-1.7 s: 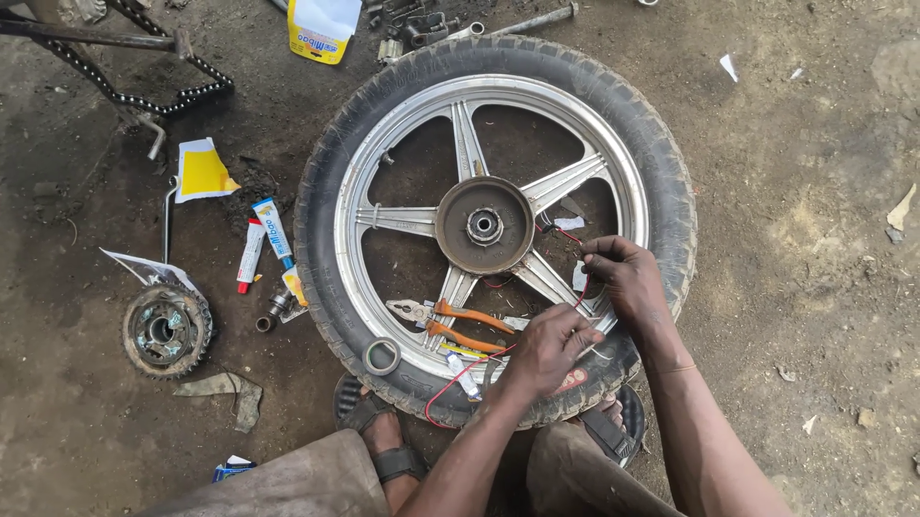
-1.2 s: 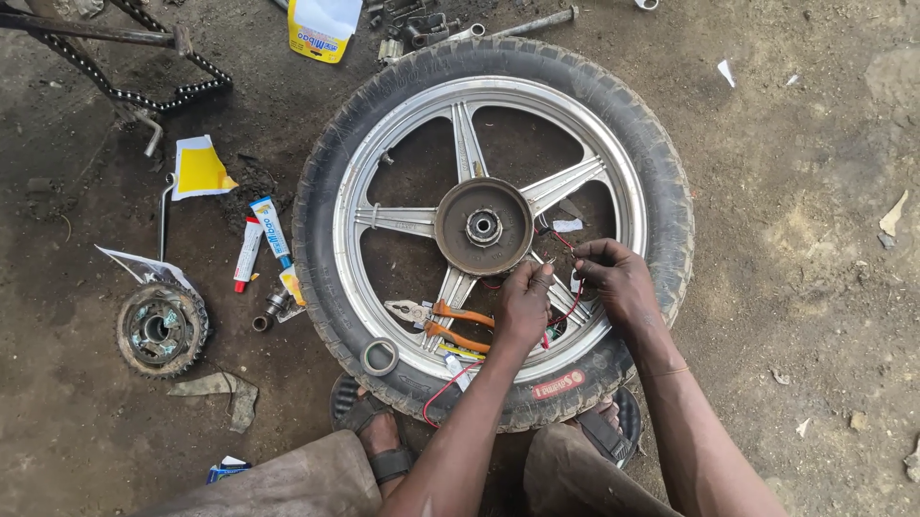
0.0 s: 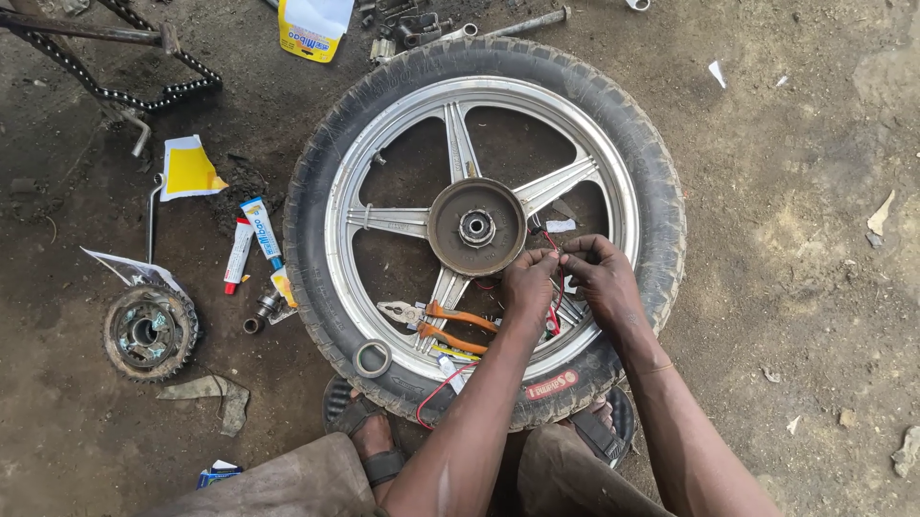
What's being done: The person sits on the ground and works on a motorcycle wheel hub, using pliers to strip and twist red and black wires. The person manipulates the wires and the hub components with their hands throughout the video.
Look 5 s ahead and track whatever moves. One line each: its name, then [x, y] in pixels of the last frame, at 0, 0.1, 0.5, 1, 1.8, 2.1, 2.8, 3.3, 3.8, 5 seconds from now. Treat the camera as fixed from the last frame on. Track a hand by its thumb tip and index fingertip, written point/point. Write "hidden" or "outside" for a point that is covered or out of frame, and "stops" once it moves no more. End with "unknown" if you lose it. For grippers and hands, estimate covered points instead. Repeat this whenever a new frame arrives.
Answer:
left hand: [556, 258]/[557, 257] [554, 258]/[556, 257] [552, 260]/[557, 257] [541, 260]/[547, 260] [542, 267]/[548, 267] [539, 273]/[548, 264] [538, 275]/[547, 268] [549, 283]/[553, 283] [528, 272]/[538, 264] [549, 260]/[554, 259]

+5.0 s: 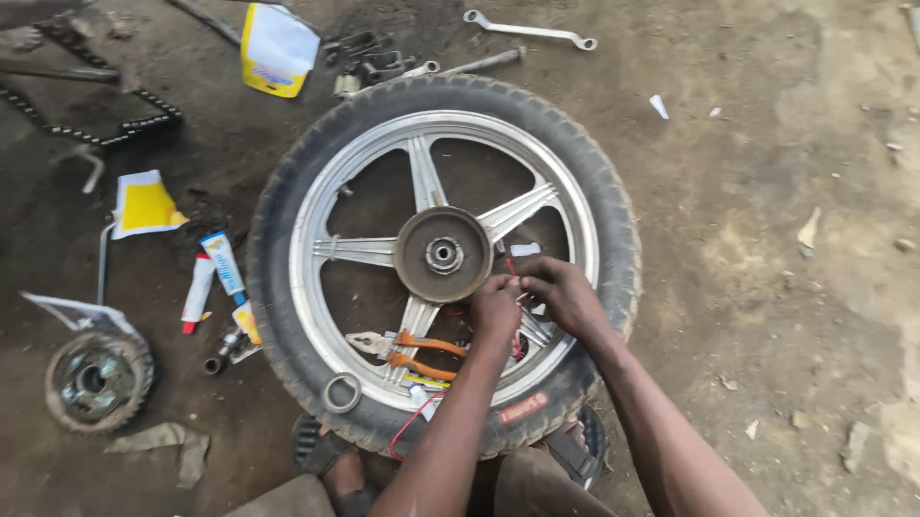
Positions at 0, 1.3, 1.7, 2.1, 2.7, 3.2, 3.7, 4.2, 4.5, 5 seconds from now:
left hand: [516, 285]/[521, 284] [509, 297]/[514, 294] [512, 300]/[515, 298] [507, 300]/[510, 287] [513, 292]/[513, 298] [516, 286]/[508, 290] [496, 284]/[504, 287] [505, 285]/[514, 291] stops
right hand: [518, 282]/[516, 274] [509, 290]/[510, 279] [510, 287]/[519, 271] [511, 285]/[523, 272] [523, 286]/[534, 275] [519, 292]/[531, 272] [520, 292]/[526, 268] [515, 298]/[523, 270] [513, 300]/[521, 270] [513, 283]/[516, 268]

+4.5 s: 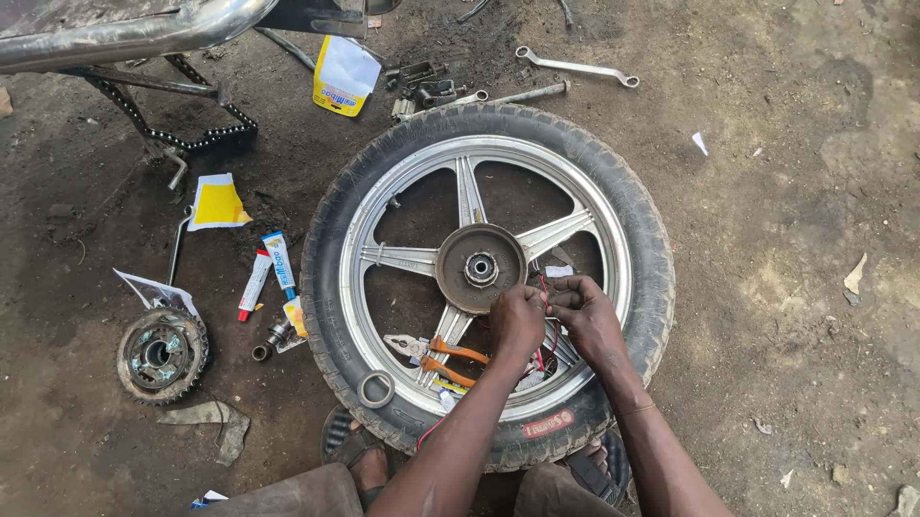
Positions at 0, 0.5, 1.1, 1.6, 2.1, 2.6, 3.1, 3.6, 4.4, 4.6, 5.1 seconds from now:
left hand: [538, 296]/[544, 303] [539, 298]/[544, 307] [540, 305]/[551, 304] [547, 313]/[551, 307] [540, 314]/[543, 306] [539, 304]/[536, 301] [536, 306]/[541, 309] [548, 301]/[553, 303] stops
right hand: [546, 313]/[555, 285] [547, 296]/[551, 283] [548, 307]/[549, 294] [558, 302]/[565, 290] [556, 310]/[553, 298] [550, 309]/[549, 303] [556, 303]/[560, 292] [552, 306]/[562, 292] [551, 300]/[552, 290] [554, 298]/[552, 294] [555, 294]/[545, 297]

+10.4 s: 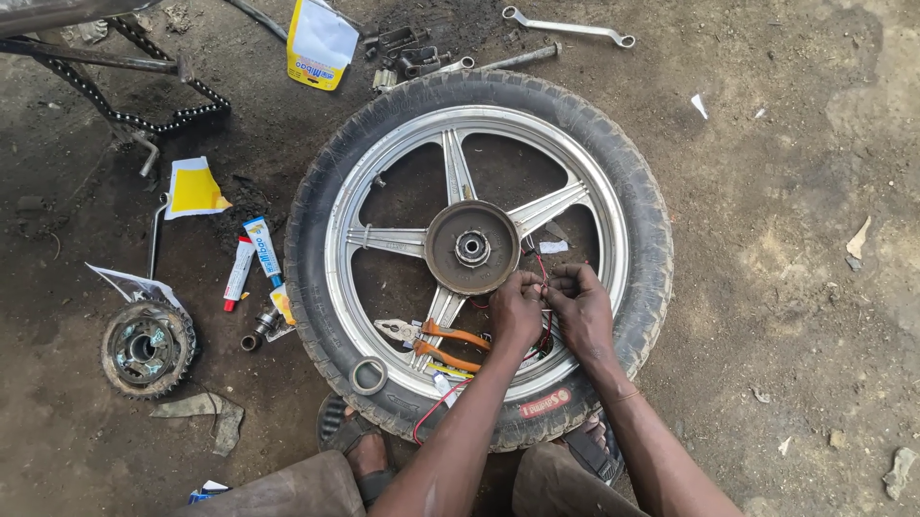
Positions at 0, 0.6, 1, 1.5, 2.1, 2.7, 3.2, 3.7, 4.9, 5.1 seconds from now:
red and black wires: [545, 293] [546, 289] [544, 287] [543, 293] [544, 292] [539, 281] stops
left hand: [536, 288]/[545, 285] [532, 279]/[541, 286] [536, 283]/[542, 286] [532, 289]/[539, 280] [536, 287]/[537, 276] [532, 289]/[529, 283] [539, 294]/[531, 283] [536, 290]/[527, 283] [535, 285]/[539, 282] [537, 286]/[538, 285]
right hand: [545, 293]/[553, 270] [547, 288]/[548, 269] [550, 289]/[544, 272] [540, 291]/[536, 275] [547, 292]/[540, 271] [545, 278]/[535, 278] [552, 276]/[551, 288] [546, 277]/[541, 283] [546, 278]/[540, 275] [540, 278]/[536, 268]

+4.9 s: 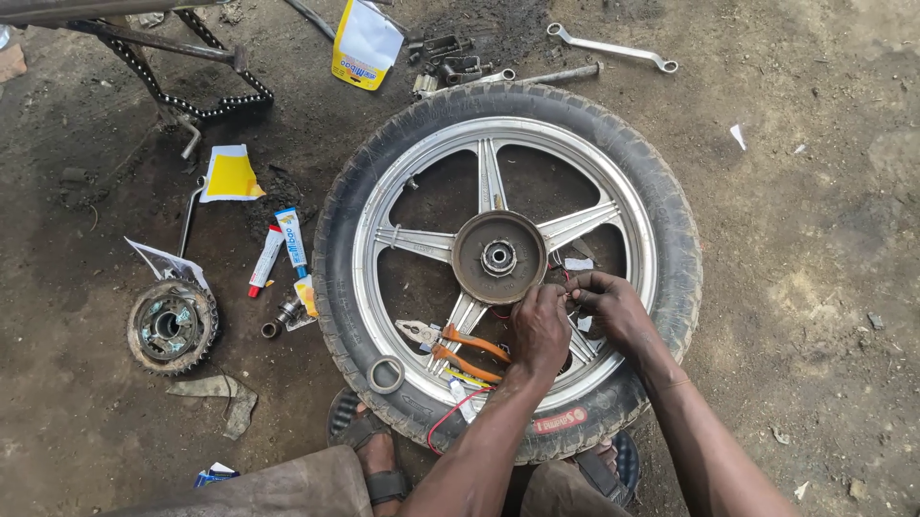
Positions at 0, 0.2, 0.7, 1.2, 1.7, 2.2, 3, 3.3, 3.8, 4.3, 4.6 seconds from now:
right hand: [571, 294]/[564, 290] [565, 293]/[562, 282] [569, 292]/[572, 280] [568, 291]/[579, 281] [571, 292]/[584, 281] [574, 296]/[579, 283] [573, 298]/[572, 298] [571, 304]/[571, 301] [577, 293]/[570, 284] stops

